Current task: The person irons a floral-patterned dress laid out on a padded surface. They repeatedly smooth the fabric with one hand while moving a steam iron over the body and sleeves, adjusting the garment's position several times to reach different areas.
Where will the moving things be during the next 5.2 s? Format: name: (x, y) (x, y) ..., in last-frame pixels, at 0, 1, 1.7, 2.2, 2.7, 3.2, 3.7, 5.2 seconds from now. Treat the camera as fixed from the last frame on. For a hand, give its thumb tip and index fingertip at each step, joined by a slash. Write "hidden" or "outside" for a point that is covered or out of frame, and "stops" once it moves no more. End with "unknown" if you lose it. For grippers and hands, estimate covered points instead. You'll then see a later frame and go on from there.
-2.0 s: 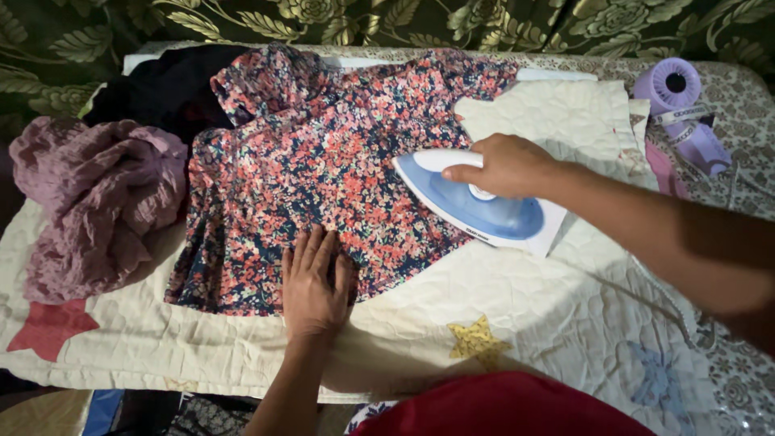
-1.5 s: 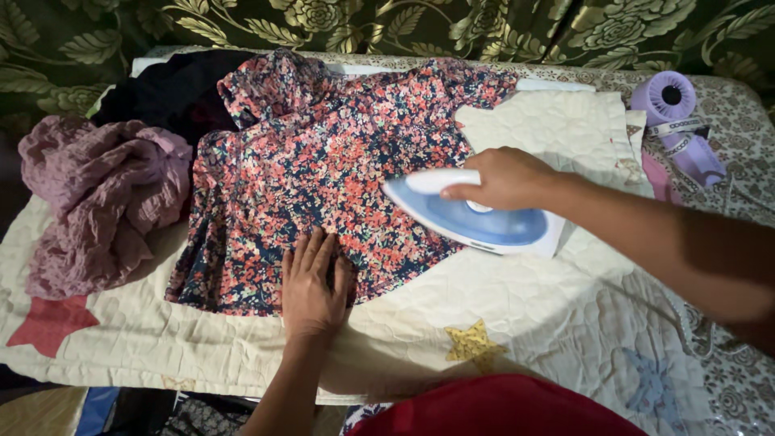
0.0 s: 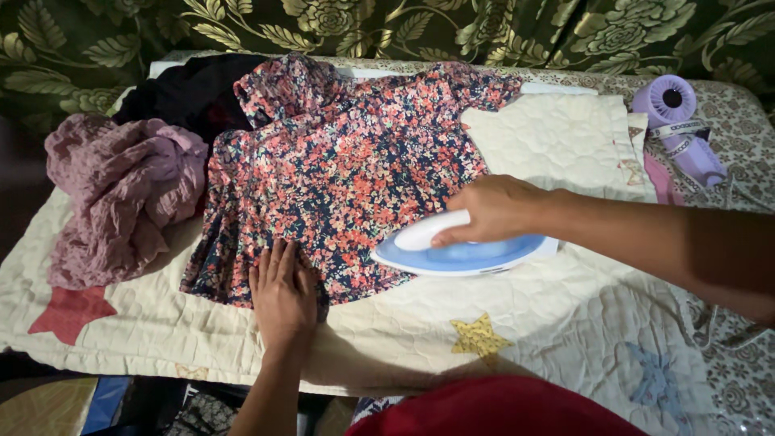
blue and white steam iron: (466, 245) (443, 224) (471, 203) (370, 236) (379, 196) (582, 175) (582, 165) (582, 165)
floral-patterned dress: (345, 182) (345, 182) (345, 182) (345, 182) (345, 182) (345, 182) (345, 192) (396, 222)
left hand: (297, 267)/(289, 242) (290, 271)/(281, 244) (342, 255)/(314, 220) (270, 262)/(247, 228) (306, 255)/(278, 221) (308, 248)/(294, 218) (235, 213)/(226, 223) (362, 267)/(364, 235)
right hand: (442, 252)/(467, 231) (416, 214)/(444, 208) (466, 170)/(504, 191) (370, 236)/(399, 221) (371, 172)/(408, 174) (589, 155)/(616, 148) (480, 192)/(482, 168) (362, 259)/(375, 214)

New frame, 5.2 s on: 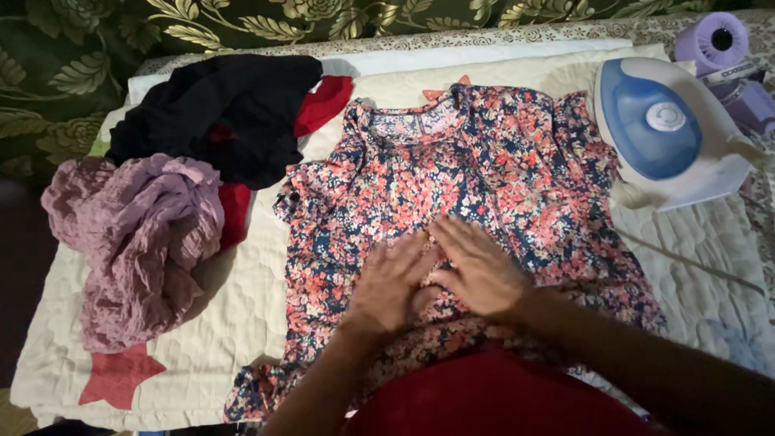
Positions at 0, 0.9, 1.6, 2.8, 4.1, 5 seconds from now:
blue and white steam iron: (664, 131) (646, 132) (478, 215) (393, 267) (518, 238) (466, 209)
floral-patterned dress: (460, 224) (455, 229) (443, 257) (442, 264) (435, 251) (435, 251)
left hand: (436, 280)/(431, 245) (371, 223)/(346, 189) (296, 181)/(260, 167) (277, 300)/(275, 312) (392, 245)/(360, 209) (385, 246)/(360, 215)
right hand: (428, 268)/(432, 217) (636, 87)/(644, 79) (473, 207)/(472, 184) (362, 266)/(362, 240) (495, 202)/(515, 203) (441, 182)/(470, 179)

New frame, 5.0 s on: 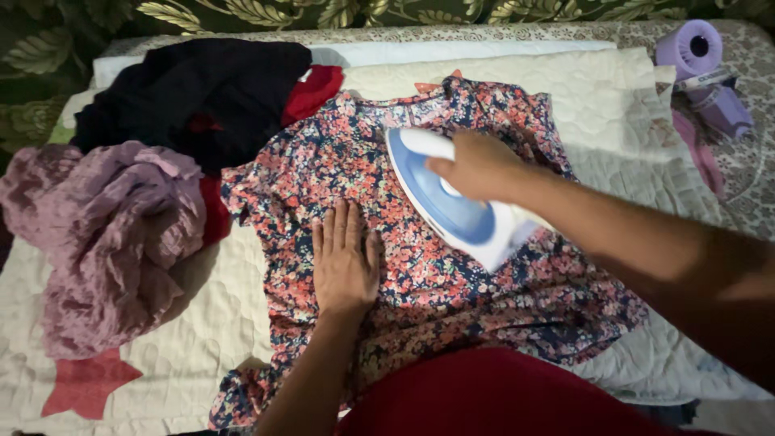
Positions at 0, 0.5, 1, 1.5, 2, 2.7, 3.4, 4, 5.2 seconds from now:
blue and white steam iron: (454, 194) (405, 219) (412, 195) (512, 174) (431, 250) (346, 278) (511, 199) (490, 159) (484, 166)
floral-patterned dress: (424, 240) (409, 252) (427, 251) (427, 241) (438, 241) (429, 221) (433, 236) stops
left hand: (372, 231)/(346, 200) (271, 230)/(221, 228) (263, 237)/(268, 257) (281, 245)/(275, 253) (260, 262)/(271, 276) (187, 349)/(189, 354) (370, 248)/(343, 217) (370, 254)/(340, 219) (369, 257)/(336, 223)
right hand: (429, 168)/(457, 166) (375, 202)/(397, 184) (384, 169)/(407, 161) (492, 142)/(516, 155) (407, 247)/(419, 224) (315, 291)/(327, 263) (487, 176)/(511, 167) (464, 135)/(488, 135) (460, 140)/(485, 128)

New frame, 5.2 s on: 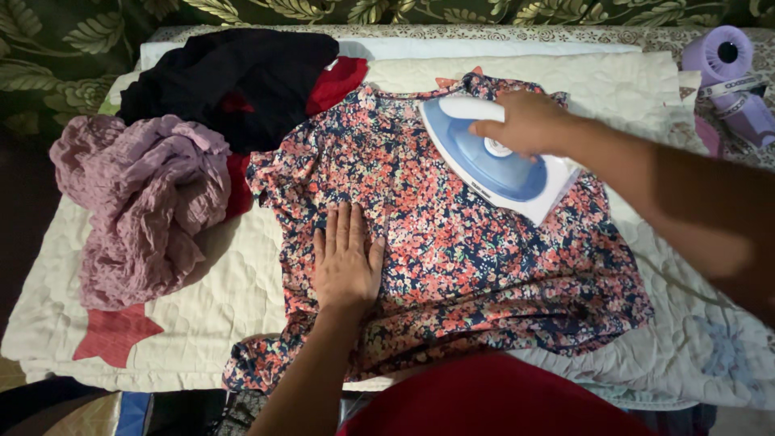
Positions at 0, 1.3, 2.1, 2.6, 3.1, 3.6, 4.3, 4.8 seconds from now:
blue and white steam iron: (496, 157) (407, 160) (613, 74) (691, 64) (678, 72) stops
floral-patterned dress: (442, 230) (442, 230) (442, 230) (442, 230) (442, 214) (479, 244) (446, 248) (456, 243)
left hand: (378, 239)/(349, 205) (355, 242)/(326, 208) (357, 239)/(327, 205) (360, 237)/(330, 204) (313, 239)/(269, 234) (315, 255)/(294, 261) (261, 198)/(244, 207) (321, 215)/(308, 226)
right hand: (474, 129)/(500, 120) (375, 135)/(404, 143) (615, 60)/(630, 53) (677, 107)/(717, 80) (572, 217)/(608, 194) (640, 223)/(655, 230) (438, 129)/(440, 123) (460, 132)/(455, 135)

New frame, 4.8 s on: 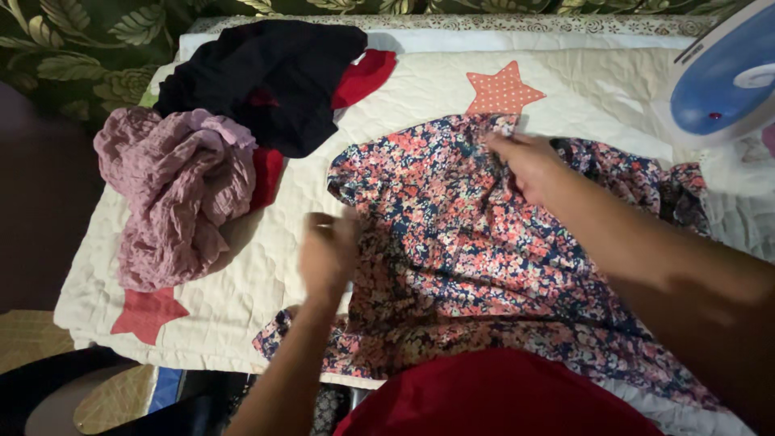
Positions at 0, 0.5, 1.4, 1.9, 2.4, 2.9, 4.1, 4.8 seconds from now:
floral-patterned dress: (484, 248) (507, 251) (516, 241) (530, 231) (523, 231) (532, 230) (505, 234) (514, 244)
left hand: (347, 218)/(334, 227) (379, 182)/(359, 203) (313, 156)/(320, 153) (286, 146)/(306, 138) (282, 166)/(297, 164) (260, 181)/(246, 174) (338, 180)/(326, 179) (360, 193)/(333, 202)
right hand: (494, 132)/(487, 135) (500, 165)/(500, 177) (583, 72)/(544, 83) (631, 29)/(599, 37) (603, 69)/(600, 69) (617, 81)/(618, 80) (548, 163)/(561, 150) (428, 281)/(432, 244)

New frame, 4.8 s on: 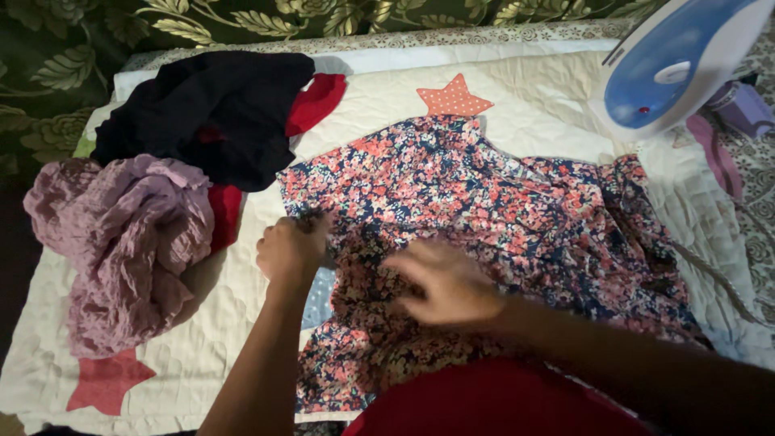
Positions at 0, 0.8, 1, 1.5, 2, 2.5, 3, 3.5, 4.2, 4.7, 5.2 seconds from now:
blue and white steam iron: (673, 69) (673, 69) (673, 69) (673, 69) (673, 69) (673, 69) (673, 69) (673, 69) (673, 69) (682, 26) (443, 210)
floral-patterned dress: (478, 254) (455, 263) (441, 274) (440, 275) (448, 261) (465, 259) (456, 224) (452, 229) (482, 247) (482, 247) (474, 271)
left hand: (322, 219)/(295, 231) (296, 259)/(291, 264) (281, 213)/(274, 227) (254, 176)/(258, 182) (308, 237)/(267, 248) (288, 215)/(264, 209) (281, 173)/(278, 170) (381, 215)/(355, 184) (389, 218)/(347, 188) (370, 222)/(340, 198) (320, 239)/(306, 243)
right hand: (396, 304)/(396, 265) (373, 320)/(385, 311) (338, 304)/(335, 285) (329, 287)/(323, 273) (461, 175)/(494, 146) (489, 138)/(506, 131) (477, 98)/(477, 99) (415, 200)/(419, 157) (583, 136)/(600, 128) (670, 31)/outside (405, 196)/(413, 169)

